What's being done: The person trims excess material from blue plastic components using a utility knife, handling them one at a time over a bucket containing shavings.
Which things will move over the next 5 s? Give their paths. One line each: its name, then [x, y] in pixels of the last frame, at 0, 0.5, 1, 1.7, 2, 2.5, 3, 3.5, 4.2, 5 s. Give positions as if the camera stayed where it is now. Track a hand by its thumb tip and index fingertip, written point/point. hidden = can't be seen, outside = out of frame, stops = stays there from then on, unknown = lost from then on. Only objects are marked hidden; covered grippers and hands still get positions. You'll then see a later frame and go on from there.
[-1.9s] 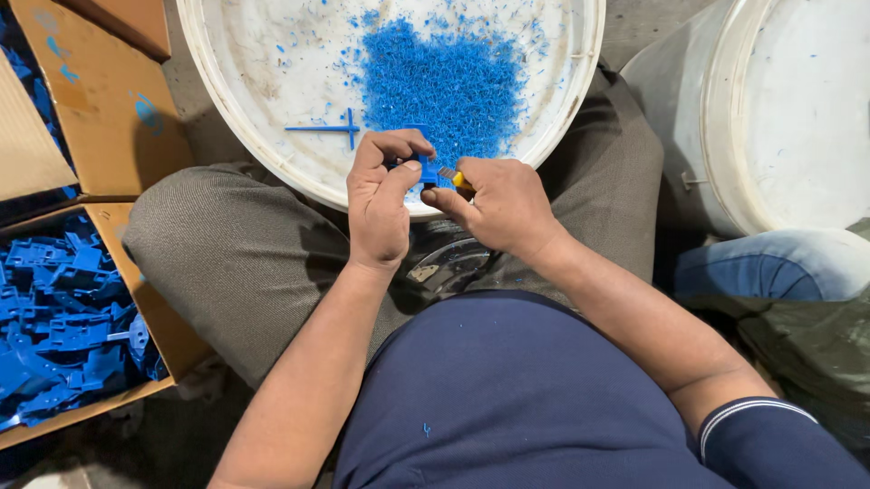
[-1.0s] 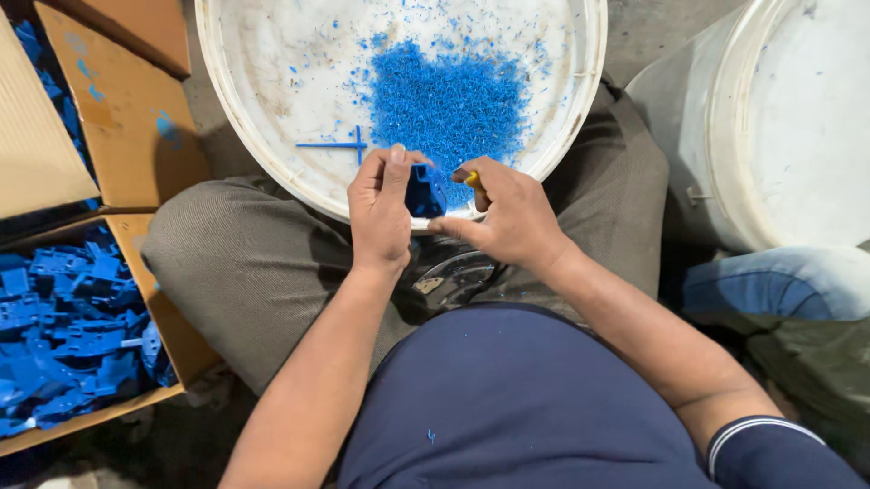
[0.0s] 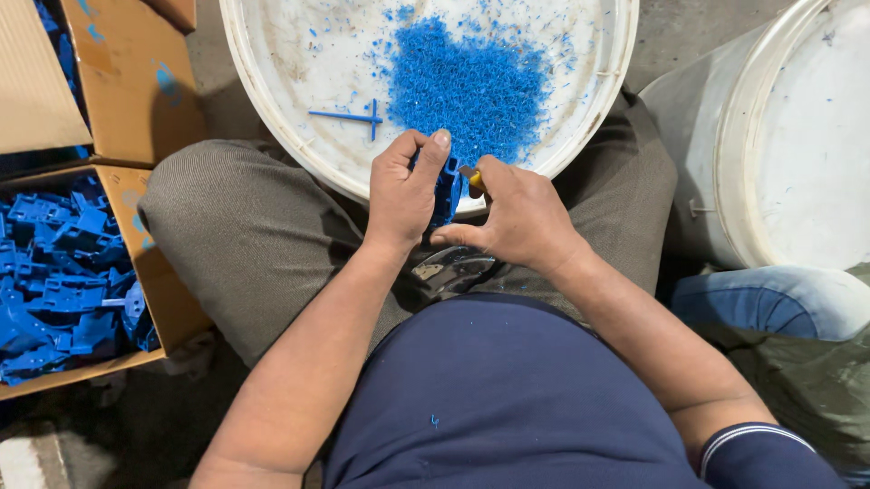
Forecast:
blue plastic housing: [447, 192] [448, 187] [448, 182] [443, 179] [444, 177] [441, 174] [430, 162] [443, 158] [435, 161] [431, 170]
yellow utility knife: [476, 182] [477, 188] [475, 186] [471, 184] [472, 188] [469, 200] [484, 180] [482, 181] [492, 169] hidden
left hand: [444, 136]/[443, 165] [446, 133]/[442, 165] [444, 130]/[441, 163] [438, 127]/[437, 161] [438, 126]/[436, 161] [428, 121]/[426, 159] [389, 115]/[409, 136] [400, 126]/[415, 141] [411, 122]/[414, 139] [414, 116]/[414, 151]
right hand: [438, 240]/[483, 188] [436, 230]/[481, 193] [432, 229]/[483, 195] [431, 229]/[482, 191] [432, 226]/[481, 191] [435, 220]/[481, 203] [449, 209]/[485, 202] [449, 191]/[481, 197] [497, 154]/[480, 174] [453, 210]/[467, 205]

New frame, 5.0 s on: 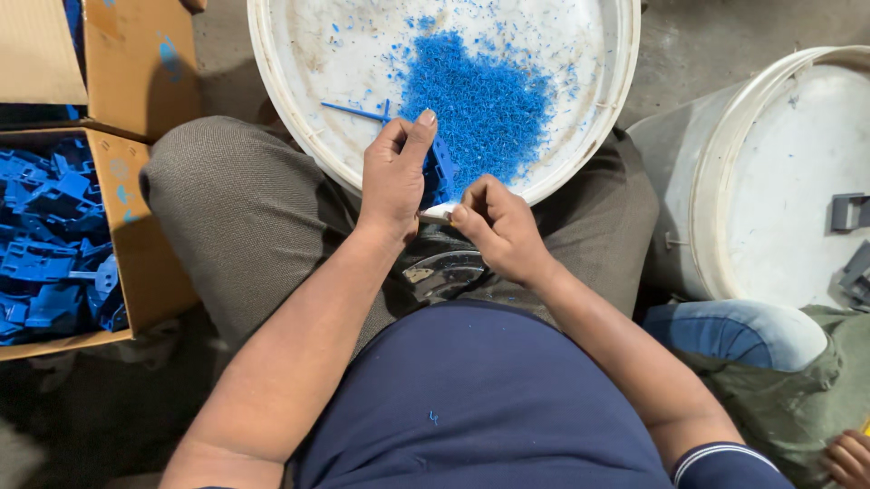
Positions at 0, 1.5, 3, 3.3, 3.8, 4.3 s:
blue plastic housing: [438, 171] [445, 173] [316, 132] [406, 126] [400, 116] hidden
yellow utility knife: hidden [507, 189] [518, 232] [520, 238] [514, 219] [507, 253]
flat white plastic piece: hidden hidden [777, 272] [777, 272] [779, 283] [503, 91]
left hand: [427, 118]/[423, 152] [456, 131]/[438, 140] [364, 112]/[344, 103] [438, 134]/[411, 88] [774, 310]/[755, 269] [461, 162]/[473, 136]
right hand: [456, 210]/[467, 208] [475, 207]/[494, 182] [513, 203]/[489, 206] [529, 211]/[513, 199] [503, 222]/[494, 193] [505, 242]/[486, 221]

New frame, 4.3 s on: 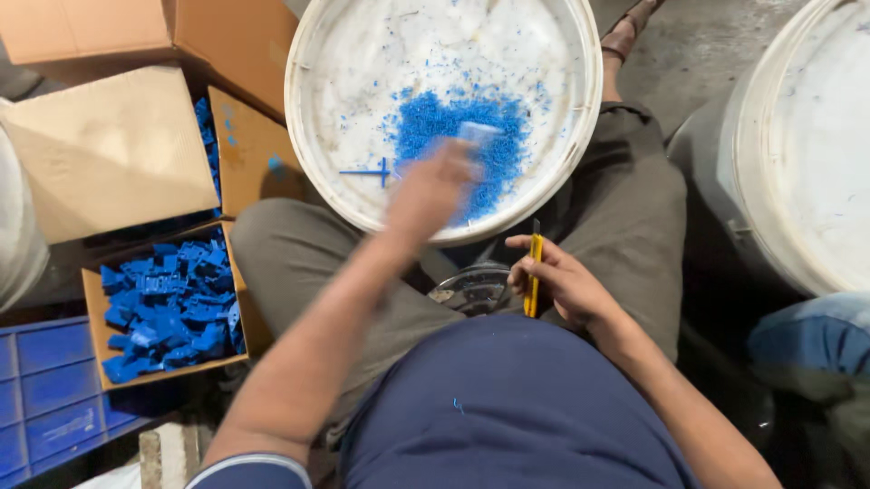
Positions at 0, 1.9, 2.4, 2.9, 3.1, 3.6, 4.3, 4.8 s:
blue plastic housing: hidden hidden [414, 206] [429, 212] [430, 215] [443, 221] [437, 223] [413, 224]
yellow utility knife: [533, 272] [529, 257] [507, 241] [455, 219] [455, 220] [453, 236] [451, 230] [481, 244]
flat white plastic piece: [477, 136] hidden [337, 176] stops
right hand: [525, 261]/[510, 245] [526, 242]/[503, 242] [503, 248]/[490, 230] [428, 244]/[450, 217] [429, 242]/[452, 219] [427, 254]/[457, 239] [422, 256]/[460, 230] [475, 220]/[465, 206]

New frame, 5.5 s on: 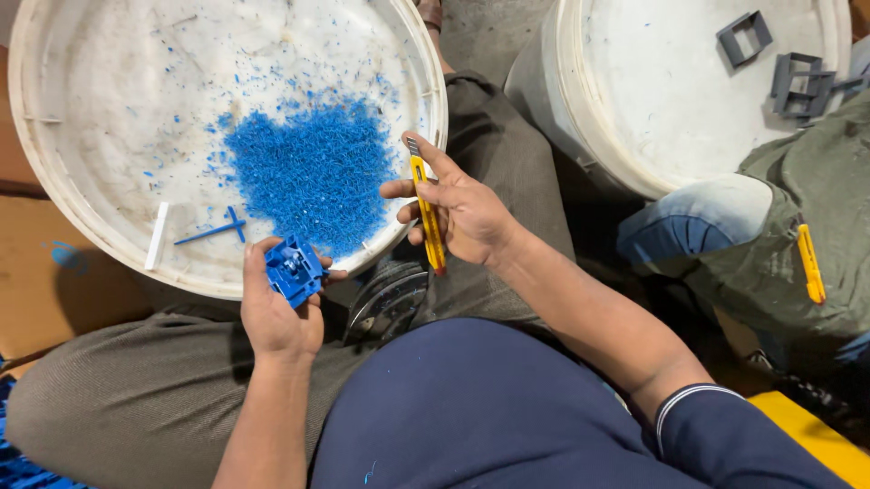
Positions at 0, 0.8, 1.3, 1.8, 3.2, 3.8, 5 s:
blue plastic housing: [294, 270] [304, 270] [306, 265] [308, 259] [273, 271] [279, 250] [288, 248]
yellow utility knife: [427, 209] [423, 243] [411, 231] [405, 169] [362, 208] [335, 256] [329, 247]
left hand: [248, 250]/[280, 242] [251, 252]/[286, 243] [257, 246]/[292, 237] [256, 240]/[291, 230] [254, 270]/[231, 266] [256, 234]/[250, 244] [259, 233]/[258, 243]
right hand: [422, 180]/[408, 133] [411, 219]/[398, 179] [402, 229]/[389, 193] [408, 174]/[392, 133] [370, 238]/[357, 224] [351, 269]/[324, 240] [355, 259]/[334, 238]

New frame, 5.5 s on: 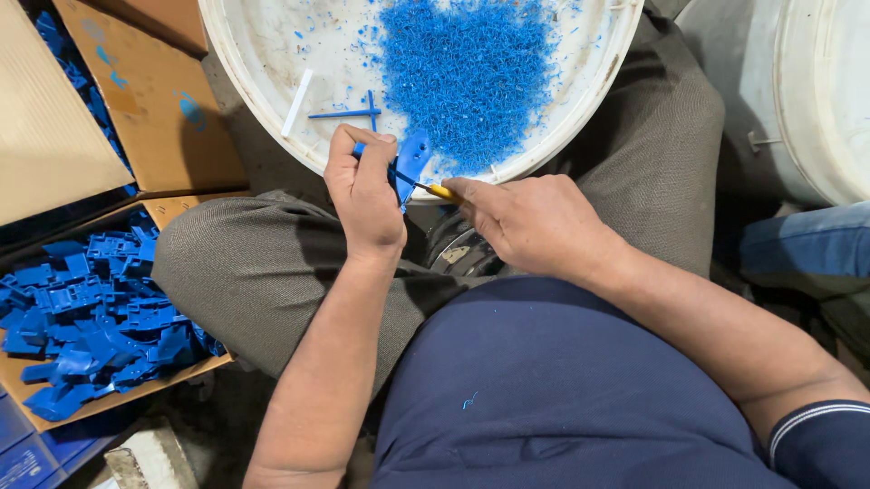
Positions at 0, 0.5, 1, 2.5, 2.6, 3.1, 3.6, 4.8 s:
blue plastic housing: [408, 166] [406, 165] [441, 171] [396, 174] [398, 173] [401, 158] [414, 158] [409, 166]
yellow utility knife: [444, 193] [451, 194] hidden [462, 213] [464, 197] [461, 187] [447, 184] [452, 195]
left hand: [386, 140]/[381, 151] [384, 141]/[379, 152] [429, 150]/[414, 162] [376, 144]/[371, 152] [374, 140]/[371, 149] [372, 122]/[376, 140] [388, 127]/[387, 145] [395, 132]/[387, 146]
right hand: [469, 209]/[453, 182] [468, 210]/[457, 185] [481, 209]/[466, 188] [486, 213]/[459, 219] [484, 209]/[462, 209] [473, 208]/[463, 178] [469, 197]/[454, 174] [469, 211]/[461, 184]

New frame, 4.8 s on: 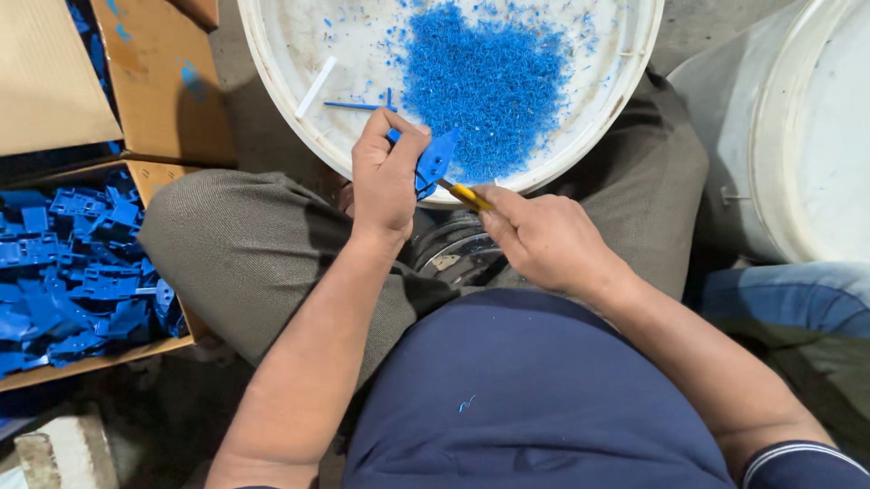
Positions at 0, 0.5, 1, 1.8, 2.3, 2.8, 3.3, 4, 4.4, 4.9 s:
blue plastic housing: [431, 163] [433, 172] [436, 168] [425, 161] [474, 168] [449, 164] [455, 196] [452, 186] [454, 186] [446, 176]
yellow utility knife: [470, 197] [452, 218] [464, 197] [493, 184] [516, 145] [513, 186] [476, 212] [476, 194] [477, 194] [509, 171]
left hand: [423, 128]/[413, 140] [423, 140]/[417, 148] [422, 142]/[413, 148] [412, 127]/[406, 143] [481, 179]/[484, 156] [480, 206]/[457, 141] [472, 238]/[470, 183] [495, 216]/[467, 172] [498, 213]/[467, 173] [498, 201]/[459, 156]
right hand: [486, 214]/[479, 188] [473, 232]/[451, 221] [481, 223]/[479, 209] [502, 204]/[504, 190] [501, 176]/[499, 180] [517, 195]/[508, 163] [489, 220]/[491, 201] [498, 210]/[489, 189] [497, 213]/[489, 188] [508, 194]/[491, 188]

